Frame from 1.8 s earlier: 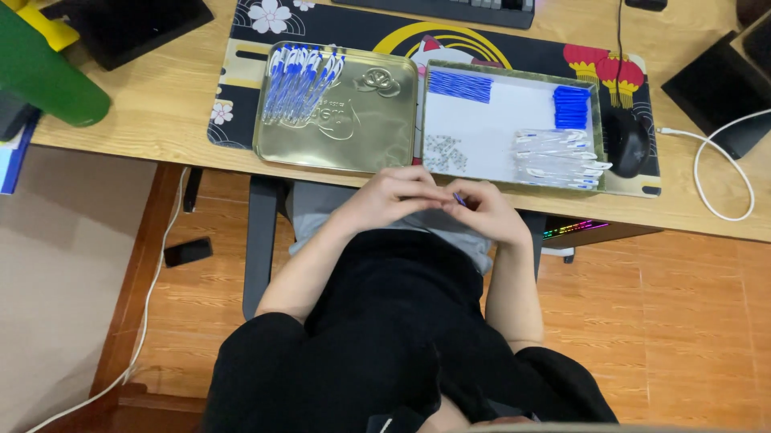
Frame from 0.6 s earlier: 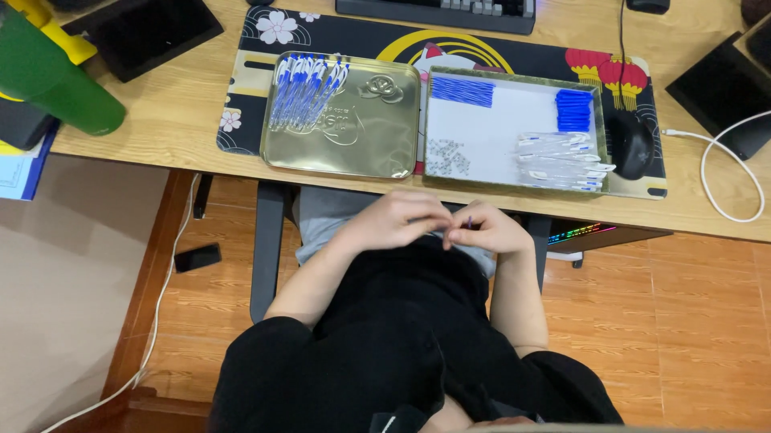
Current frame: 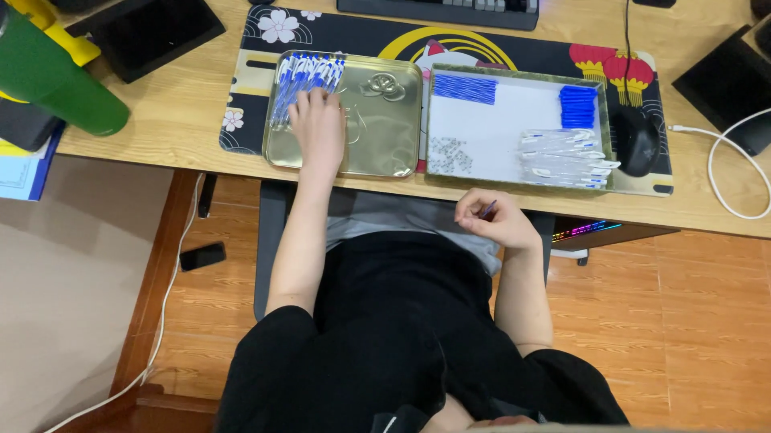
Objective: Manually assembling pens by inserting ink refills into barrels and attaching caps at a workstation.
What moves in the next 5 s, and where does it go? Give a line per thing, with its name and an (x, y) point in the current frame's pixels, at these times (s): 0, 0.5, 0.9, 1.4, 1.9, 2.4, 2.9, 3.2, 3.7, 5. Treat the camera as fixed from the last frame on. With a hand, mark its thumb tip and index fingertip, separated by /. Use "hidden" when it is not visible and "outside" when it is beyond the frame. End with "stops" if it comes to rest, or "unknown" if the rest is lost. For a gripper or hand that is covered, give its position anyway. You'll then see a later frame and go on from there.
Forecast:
thin blue ink refill: (485, 210) (486, 200) (513, 202) (510, 177) (498, 176) (487, 183) (469, 204) (490, 189) (495, 176) (507, 185)
clear pen barrel with white clip: hidden (377, 89) (443, 197) (449, 183) (444, 164) (450, 173) (440, 173) (447, 184) (444, 173) (445, 188)
blue pen plunger: hidden (393, 70) (471, 194) (470, 169) (451, 152) (453, 160) (423, 148) (441, 164) (446, 163) (472, 178)
left hand: (340, 113)/(335, 107) (361, 113)/(370, 96) (441, 198)/(457, 187) (448, 185)/(458, 178) (439, 175)/(444, 161) (445, 181)/(450, 169) (436, 169)/(433, 154) (451, 187)/(447, 165) (449, 184)/(441, 163) (451, 187)/(451, 181)
right hand: (458, 222)/(455, 218) (461, 203)/(455, 200) (473, 191)/(471, 188) (506, 169)/(482, 152) (493, 168)/(466, 171) (482, 178)/(459, 179) (450, 185)/(444, 168) (467, 180)/(454, 174) (478, 174)/(466, 176) (469, 179)/(475, 174)

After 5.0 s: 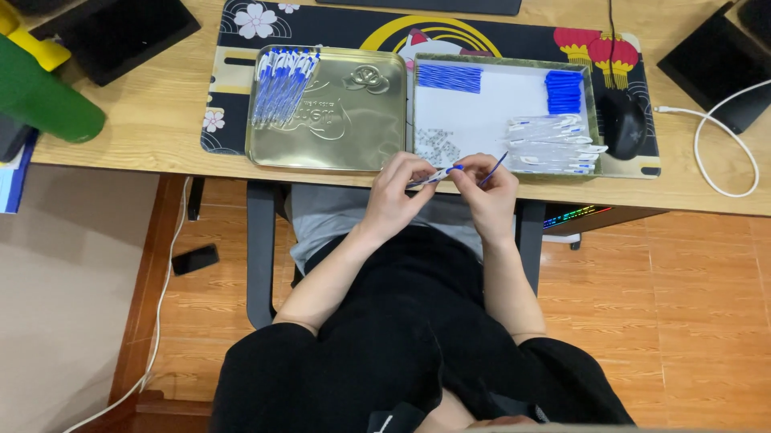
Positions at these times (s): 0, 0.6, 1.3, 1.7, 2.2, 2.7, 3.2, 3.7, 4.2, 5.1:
thin blue ink refill: (490, 173) (532, 168) hidden hidden (579, 62) (484, 150) (493, 150) (470, 133) (520, 82) (449, 104)
clear pen barrel with white clip: (428, 179) (428, 179) (436, 177) (440, 179) (439, 178) (425, 170) (439, 148) (437, 123) (518, 63) (446, 100)
blue pen plunger: (455, 168) (486, 153) (564, 73) (563, 74) hidden hidden hidden hidden hidden hidden
thin blue ink refill: hidden hidden hidden hidden hidden hidden hidden (422, 154) (429, 141) (389, 121)
left hand: (434, 178)/(433, 172) (441, 178)/(441, 168) (449, 179)/(449, 167) (452, 181)/(452, 169) (449, 180)/(451, 168) (427, 168)/(426, 139) (396, 146)/(400, 134) (420, 163)/(422, 157) (422, 169)/(425, 169) (387, 147)/(389, 140)
right hand: (452, 169)/(458, 164) (493, 152)/(498, 145) (567, 70)/(574, 67) (568, 72)/(574, 75) (578, 64)/(579, 61) (460, 158)/(454, 156) (464, 160)/(454, 158) (427, 136)/(426, 127) (504, 76)/(498, 81) (445, 123)/(448, 120)

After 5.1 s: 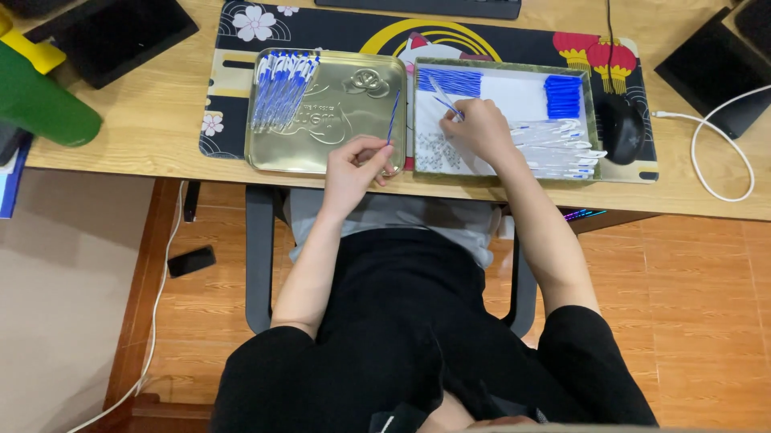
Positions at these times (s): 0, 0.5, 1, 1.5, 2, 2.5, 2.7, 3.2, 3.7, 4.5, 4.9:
thin blue ink refill: (451, 107) (442, 112) (447, 112) (445, 141) (434, 149) (483, 161) (492, 159) (615, 141) (606, 121) (601, 105) (588, 89)
clear pen barrel with white clip: (447, 102) (437, 103) (438, 98) (430, 123) (420, 130) (474, 142) (486, 140) (589, 111) (584, 131) (563, 120) hidden
thin blue ink refill: (392, 124) (393, 125) (396, 121) (405, 145) (407, 251) (407, 256) (399, 254) (454, 201) (465, 77) hidden hidden
left hand: (389, 151)/(391, 143) (391, 151)/(393, 145) (394, 153)/(397, 147) (409, 161)/(412, 150) (436, 203)/(452, 207) (420, 256)/(408, 242) (405, 256)/(393, 250) (441, 203)/(446, 202) (454, 75)/(456, 74) (498, 84)/(495, 88) (462, 89)/(466, 79)
right hand: (446, 125)/(450, 123) (433, 127)/(436, 125) (431, 114)/(427, 112) (409, 145)/(408, 139) (413, 144)/(409, 142) (456, 156)/(450, 160) (471, 156)/(462, 154) (583, 132)/(597, 116) (586, 140)/(589, 129) (581, 117)/(580, 118) (580, 97)/(613, 122)

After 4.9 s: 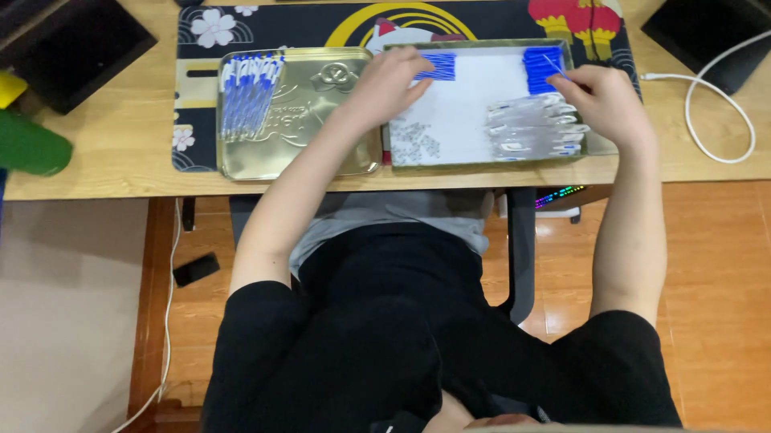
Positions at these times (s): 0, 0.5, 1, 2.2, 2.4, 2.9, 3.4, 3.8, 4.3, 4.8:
thin blue ink refill: (559, 70) (520, 85) (505, 103) (460, 162) (447, 159) (455, 165) (426, 191) (436, 184) (461, 159) (456, 170)
clear pen barrel with white clip: hidden hidden (283, 87) (408, 184) (407, 196) (384, 172) (386, 161) (400, 175) (401, 177) (406, 178)
blue pen plunger: hidden hidden (300, 66) (424, 170) (422, 184) (389, 144) (364, 142) (382, 152) (398, 150) (421, 159)
left hand: (430, 82)/(434, 70) (270, 83)/(271, 79) (284, 87)/(277, 89) (418, 192)/(415, 174) (425, 207)/(419, 184) (372, 157)/(405, 148) (385, 159)/(385, 142) (400, 173)/(394, 154) (406, 179)/(394, 156) (414, 185)/(409, 167)
right hand: (552, 78)/(588, 103) (512, 88)/(506, 87) (493, 111)/(474, 121) (455, 157)/(429, 175) (443, 158)/(425, 185) (443, 160)/(427, 154) (405, 177)/(395, 165) (411, 172)/(403, 166) (440, 153)/(425, 146) (422, 164)/(417, 157)

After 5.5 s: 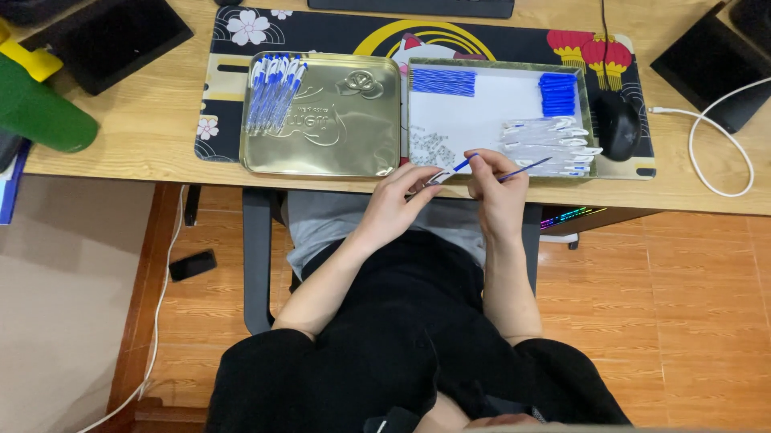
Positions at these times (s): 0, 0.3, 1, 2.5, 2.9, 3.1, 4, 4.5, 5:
thin blue ink refill: (516, 172) (563, 159) (566, 78) (484, 180) (459, 196) (493, 170) (543, 104) (486, 117) (461, 98)
clear pen barrel with white clip: (430, 183) (435, 187) (420, 172) (407, 179) (394, 165) (413, 152) (514, 73) (471, 89) (448, 79)
blue pen plunger: (464, 164) (508, 144) (556, 77) hidden hidden hidden hidden hidden hidden
thin blue ink refill: hidden hidden hidden hidden hidden hidden (434, 153) (425, 150) (396, 128)
left hand: (438, 189)/(440, 171) (442, 195)/(444, 177) (424, 179)/(428, 165) (413, 178)/(412, 143) (380, 155)/(366, 131) (378, 151)/(375, 135) (424, 176)/(428, 177) (421, 173)/(424, 177) (399, 156)/(399, 159)
right hand: (472, 158)/(469, 153) (514, 133)/(517, 127) (552, 78)/(559, 72) (449, 175)/(440, 181) (425, 192)/(416, 183) (450, 164)/(446, 154) (488, 86)/(490, 83) (437, 117)/(431, 118) (436, 106)/(437, 111)

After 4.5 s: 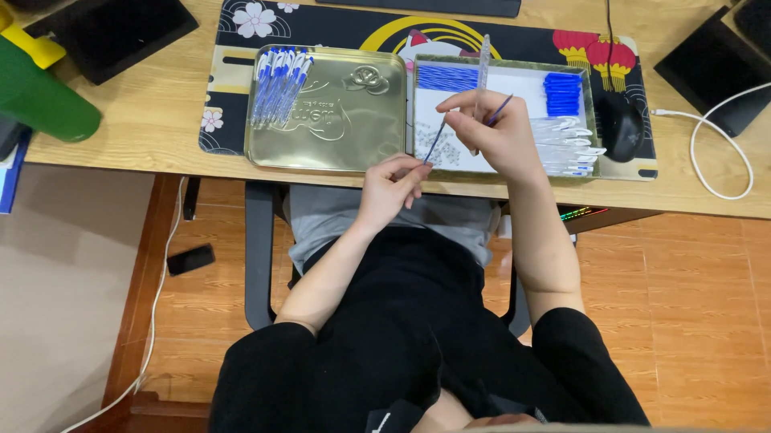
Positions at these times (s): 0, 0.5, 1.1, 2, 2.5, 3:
thin blue ink refill: (496, 113) (469, 94) (440, 108) (455, 73) (446, 74) (524, 50)
clear pen barrel with white clip: (482, 84) (457, 75) (432, 98) (447, 65) (439, 66) (514, 30)
thin blue ink refill: (432, 146) (404, 122) (407, 121) (453, 79) (445, 81) hidden
left hand: (428, 168)/(430, 173) (406, 151)/(406, 154) (405, 149)/(409, 144) (363, 134)/(375, 131) (371, 139)/(384, 137) (379, 140)/(391, 138)
right hand: (447, 112)/(441, 112) (444, 102)/(445, 107) (432, 116)/(434, 118) (458, 74)/(467, 74) (446, 74)/(454, 73) (519, 55)/(517, 23)

